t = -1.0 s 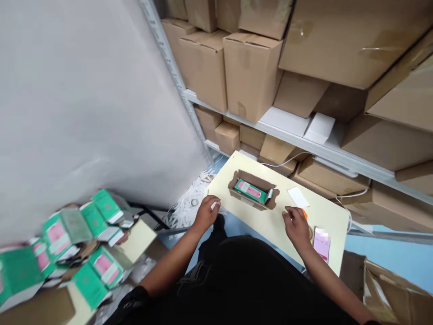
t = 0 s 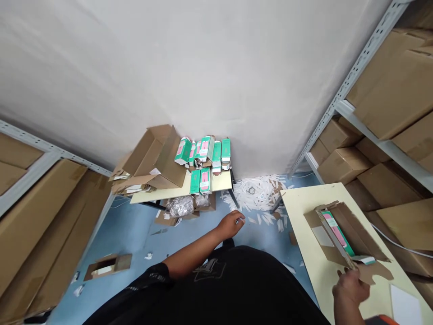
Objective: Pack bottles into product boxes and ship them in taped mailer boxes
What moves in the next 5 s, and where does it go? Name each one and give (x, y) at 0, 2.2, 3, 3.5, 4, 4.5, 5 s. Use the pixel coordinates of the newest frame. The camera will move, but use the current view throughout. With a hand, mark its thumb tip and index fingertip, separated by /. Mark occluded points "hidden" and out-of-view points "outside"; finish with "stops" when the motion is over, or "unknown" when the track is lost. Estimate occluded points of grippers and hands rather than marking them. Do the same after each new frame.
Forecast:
small brown cardboard mailer box: (342, 237) (185, 183) (175, 188) (193, 193) (272, 218) (334, 244) (358, 242)
green and pink product box: (338, 233) (201, 187) (195, 191) (209, 196) (272, 215) (320, 241) (335, 244)
crumpled white filler paper: hidden (153, 158) (145, 176) (192, 190) (270, 213) (334, 240) (357, 239)
left hand: (244, 222)/(245, 220) (149, 158)/(151, 157) (134, 177)/(144, 175) (152, 177)/(161, 167) (246, 198)/(256, 195) (316, 215)/(326, 216) (338, 219)/(344, 218)
right hand: (352, 264)/(358, 260) (189, 186)/(198, 184) (180, 189)/(188, 187) (205, 202)/(207, 202) unknown

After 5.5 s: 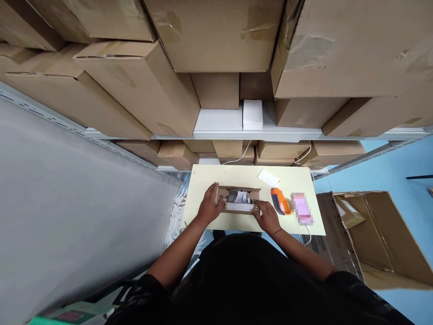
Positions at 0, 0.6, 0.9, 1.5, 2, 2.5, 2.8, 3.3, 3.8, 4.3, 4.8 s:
orange and blue tape dispenser: (280, 201) (279, 199) (278, 197) (242, 200) (237, 200) (242, 201) (243, 201) (243, 202) (242, 200) stops
left hand: (224, 199)/(220, 185) (226, 202)/(229, 202) (228, 205)/(234, 203) (222, 195)/(227, 199) (221, 199)/(221, 202) (207, 199)/(209, 200) (201, 199)/(204, 200) (205, 199)/(208, 201) (201, 198)/(205, 199) (216, 200)/(212, 194) (230, 215)/(229, 189)
right hand: (253, 210)/(253, 201) (273, 206)/(277, 205) (277, 205)/(280, 207) (239, 198)/(248, 208) (232, 199)/(242, 207) (237, 199)/(248, 205) (240, 199)/(250, 206) (238, 199)/(248, 204) (237, 203)/(248, 205) (234, 203)/(242, 203) (234, 203)/(243, 202)

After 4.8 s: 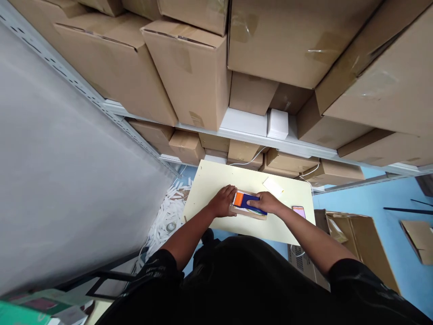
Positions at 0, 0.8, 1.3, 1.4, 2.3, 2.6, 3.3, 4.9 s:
orange and blue tape dispenser: (247, 201) (289, 212) (278, 223) (276, 219) (275, 211) (275, 211) (277, 218) (255, 232)
left hand: (236, 216)/(239, 190) (235, 214)/(238, 189) (237, 215)/(237, 189) (237, 208)/(238, 190) (226, 215)/(223, 201) (222, 213)/(221, 204) (273, 202)/(272, 201) (221, 217)/(236, 202)
right hand: (247, 204)/(253, 205) (290, 214)/(295, 216) (273, 210)/(279, 220) (276, 212)/(279, 222) (258, 217)/(260, 208) (260, 221)/(261, 211) (281, 226)/(280, 226) (262, 223)/(253, 225)

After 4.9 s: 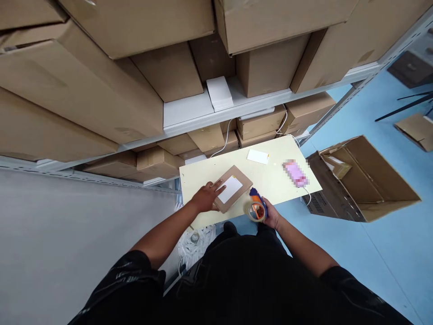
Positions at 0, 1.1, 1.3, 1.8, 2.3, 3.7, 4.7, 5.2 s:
small brown cardboard mailer box: (230, 189) (234, 182) (230, 186) (236, 183) (234, 182) (235, 185) (231, 178) (230, 177)
orange and blue tape dispenser: (257, 207) (259, 191) (259, 187) (259, 200) (257, 182) (256, 177) (262, 184) (259, 202)
left hand: (218, 211)/(226, 190) (248, 204)/(237, 184) (236, 202)/(233, 181) (246, 198)/(232, 181) (241, 201)/(232, 181) (238, 209)/(237, 186) (240, 189)/(234, 174) (241, 188)/(233, 173)

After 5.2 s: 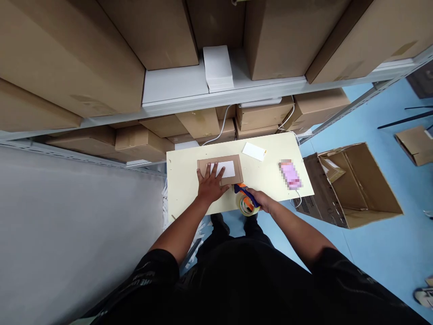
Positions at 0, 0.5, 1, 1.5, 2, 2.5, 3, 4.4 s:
small brown cardboard mailer box: (221, 171) (220, 171) (220, 172) (222, 179) (220, 176) (220, 176) (216, 178) (216, 172)
orange and blue tape dispenser: (247, 200) (235, 206) (261, 177) (267, 177) stops
left hand: (230, 185)/(224, 168) (223, 181)/(219, 166) (209, 193)/(197, 179) (202, 191)/(203, 184) (199, 177)/(202, 182) (197, 181)/(201, 183) (205, 169)/(210, 164) (264, 157)/(260, 155)
right hand: (247, 190)/(247, 197) (236, 205)/(244, 207) (259, 187)/(262, 177) (240, 180)/(243, 184) (237, 165)/(240, 173) (239, 170)/(242, 177) (247, 187)/(249, 190) (285, 167)/(280, 170)

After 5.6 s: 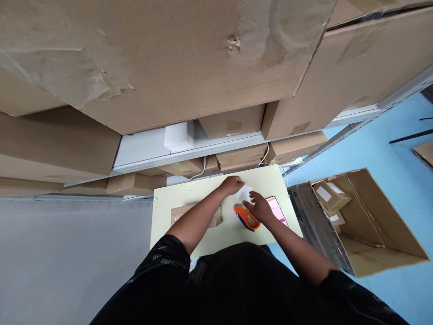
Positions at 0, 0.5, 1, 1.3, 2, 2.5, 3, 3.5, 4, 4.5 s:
white shipping label: (242, 193) (256, 197) (261, 203) (277, 197) (186, 215) (160, 236) (162, 236) (162, 238) (148, 239) (167, 228)
label backing paper: hidden hidden hidden hidden hidden hidden hidden (147, 231) (119, 268) hidden
left hand: (242, 182)/(241, 186) (253, 196)/(255, 190) (250, 196)/(255, 190) (254, 191)/(255, 194) (165, 228)/(173, 228) (109, 263)/(130, 253) (133, 254)/(146, 250) (143, 246)/(148, 247) (113, 269)/(119, 268) (131, 250)/(138, 252)
right hand: (245, 202)/(248, 195) (261, 194)/(262, 201) (270, 201)/(274, 208) (280, 212)/(280, 214) (188, 238)/(194, 228) (147, 250)/(159, 238) (171, 236)/(183, 233) (167, 235)/(175, 236) (153, 242)/(165, 237) (177, 236)/(185, 227)

